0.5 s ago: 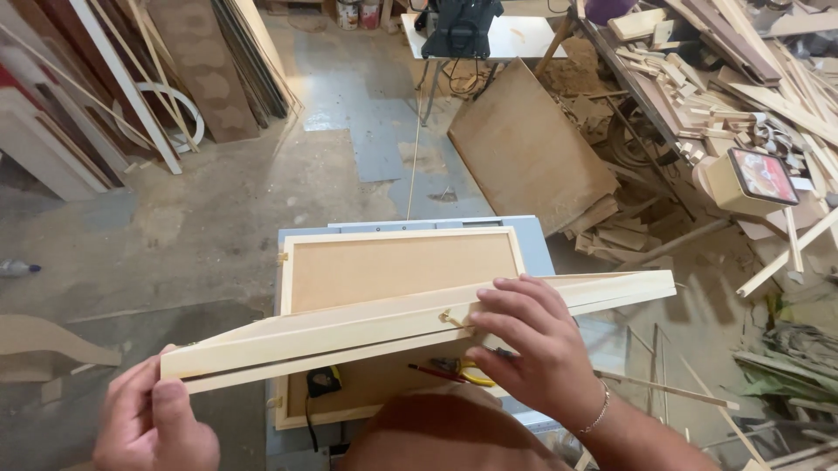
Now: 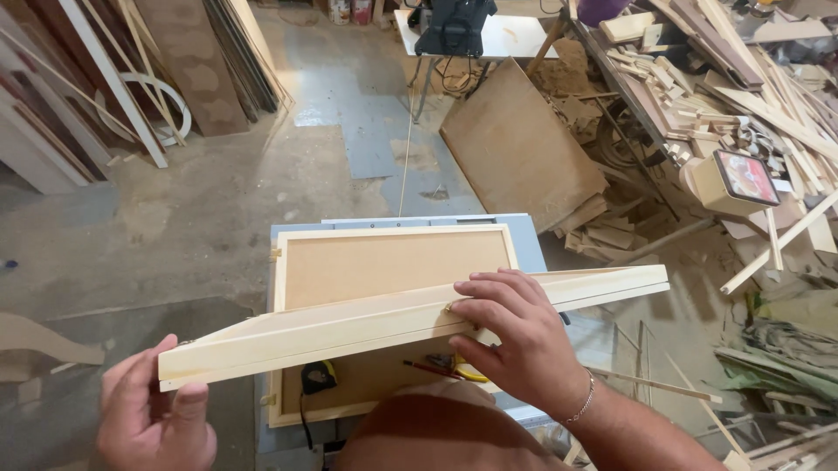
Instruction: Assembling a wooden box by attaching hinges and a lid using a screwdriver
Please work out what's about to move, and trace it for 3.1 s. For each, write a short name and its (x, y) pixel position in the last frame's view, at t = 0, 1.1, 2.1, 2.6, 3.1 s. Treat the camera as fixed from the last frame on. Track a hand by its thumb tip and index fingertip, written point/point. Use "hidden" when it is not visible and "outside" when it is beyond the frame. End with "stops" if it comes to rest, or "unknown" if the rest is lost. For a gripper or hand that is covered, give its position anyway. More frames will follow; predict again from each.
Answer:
small brass hook latch: (452, 309) (451, 308) (459, 329) (457, 331) (448, 316)
left hand: (200, 384)/(164, 344) (205, 384)/(175, 345) (214, 385)/(172, 340) (222, 379)/(165, 340) (220, 372)/(163, 342)
right hand: (448, 337)/(458, 312) (448, 330)/(456, 312) (465, 329)/(485, 293) (464, 334)/(480, 300) (457, 317)/(473, 303)

